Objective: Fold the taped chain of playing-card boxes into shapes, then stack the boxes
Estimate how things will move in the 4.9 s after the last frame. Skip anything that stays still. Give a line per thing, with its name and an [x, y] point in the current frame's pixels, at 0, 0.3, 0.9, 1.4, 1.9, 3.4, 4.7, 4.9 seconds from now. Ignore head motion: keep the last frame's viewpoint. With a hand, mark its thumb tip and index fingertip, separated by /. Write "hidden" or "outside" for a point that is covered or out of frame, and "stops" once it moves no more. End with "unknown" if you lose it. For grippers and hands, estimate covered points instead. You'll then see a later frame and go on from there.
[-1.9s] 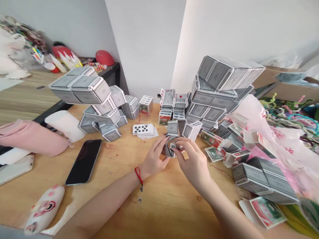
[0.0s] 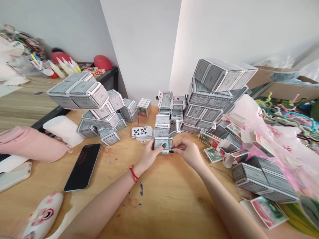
left hand: [165, 146]/[163, 138] [162, 144]/[164, 139] [160, 146]/[164, 141] [158, 142]/[160, 140] [159, 141]/[160, 138] [162, 142]/[164, 139] [163, 147]/[152, 133] [160, 143]/[153, 134]
right hand: [172, 150]/[176, 148] [170, 151]/[169, 143] [173, 146]/[167, 147] [173, 147]/[167, 148] [173, 147]/[167, 148] [175, 143]/[169, 146] [174, 142]/[167, 145] [174, 142]/[166, 144]

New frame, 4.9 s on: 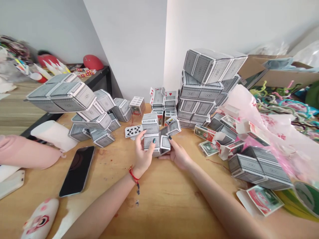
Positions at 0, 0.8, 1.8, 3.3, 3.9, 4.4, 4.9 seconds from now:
left hand: [154, 141]/[146, 132] [146, 138]/[147, 140] [148, 137]/[149, 141] [152, 140]/[151, 128] [152, 141]/[152, 129] stops
right hand: [168, 139]/[161, 142] [165, 139]/[157, 142] [165, 139]/[156, 141] [161, 142]/[154, 147] [159, 154]/[154, 148] [159, 153]/[156, 148] [158, 155]/[159, 147]

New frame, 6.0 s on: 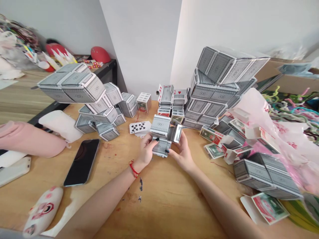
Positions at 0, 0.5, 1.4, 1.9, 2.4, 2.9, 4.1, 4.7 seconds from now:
taped chain of grey playing-card boxes: [163, 135] [166, 137] [167, 141] [167, 142] [167, 142] [167, 142] [168, 144] [169, 146]
left hand: [158, 141]/[159, 138] [160, 142]/[160, 140] [163, 134]/[163, 136] [162, 135]/[163, 136] [161, 135]/[161, 139] [163, 135]/[165, 137] [162, 136]/[163, 129] [163, 137]/[165, 131]
right hand: [168, 151]/[178, 130] [176, 146]/[175, 146] [176, 145]/[176, 148] [181, 144]/[183, 149] [181, 143]/[178, 144] [178, 142]/[175, 145] [180, 150]/[180, 126] [179, 154]/[180, 132]

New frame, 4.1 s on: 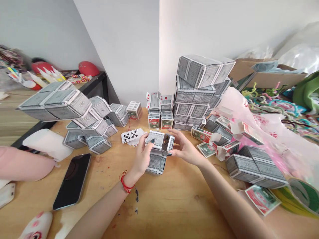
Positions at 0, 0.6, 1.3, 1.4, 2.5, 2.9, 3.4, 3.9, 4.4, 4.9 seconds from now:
right hand: [169, 155]/[168, 131] [169, 158]/[170, 136] [170, 158]/[169, 136] [170, 158]/[168, 136] [168, 155]/[166, 138] [168, 152]/[168, 140] [166, 151]/[167, 137] [166, 151]/[165, 135] [166, 152]/[166, 133] [159, 162]/[169, 136]

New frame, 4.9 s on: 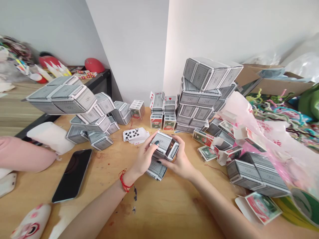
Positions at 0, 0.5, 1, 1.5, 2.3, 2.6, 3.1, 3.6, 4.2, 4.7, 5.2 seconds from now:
taped chain of grey playing-card boxes: [161, 153] [162, 152] [161, 153] [162, 153] [161, 154] [161, 153] [161, 153] [159, 155] [162, 148] [160, 143] [157, 153]
left hand: [157, 144]/[158, 132] [157, 145]/[158, 131] [157, 143]/[157, 130] [157, 144]/[160, 133] [157, 144]/[159, 131] [157, 145]/[158, 131] [158, 146]/[159, 132] [148, 136]/[155, 132] [146, 141]/[151, 136] [159, 149]/[155, 128] [160, 144]/[150, 135]
right hand: [160, 162]/[172, 137] [160, 162]/[172, 138] [161, 161]/[170, 138] [161, 161]/[172, 141] [164, 159]/[173, 143] [163, 157]/[173, 142] [162, 157]/[173, 142] [172, 145]/[172, 134] [176, 143]/[172, 134] [173, 142]/[173, 135] [167, 146]/[168, 142]

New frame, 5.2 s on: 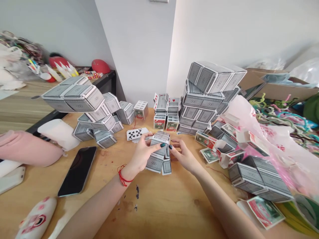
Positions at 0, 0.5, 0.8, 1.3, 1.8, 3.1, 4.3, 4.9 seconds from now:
taped chain of grey playing-card boxes: [159, 153] [159, 153] [160, 153] [160, 154] [162, 153] [168, 153] [168, 154] [166, 149]
left hand: [163, 144]/[153, 135] [162, 143]/[152, 136] [162, 143]/[158, 138] [164, 145]/[162, 140] [165, 147]/[165, 139] [164, 152]/[165, 148] [163, 155]/[164, 141] [163, 152]/[163, 145]
right hand: [170, 146]/[171, 143] [167, 149]/[169, 138] [167, 150]/[170, 137] [168, 150]/[169, 138] [171, 150]/[169, 139] [175, 154]/[174, 143] stops

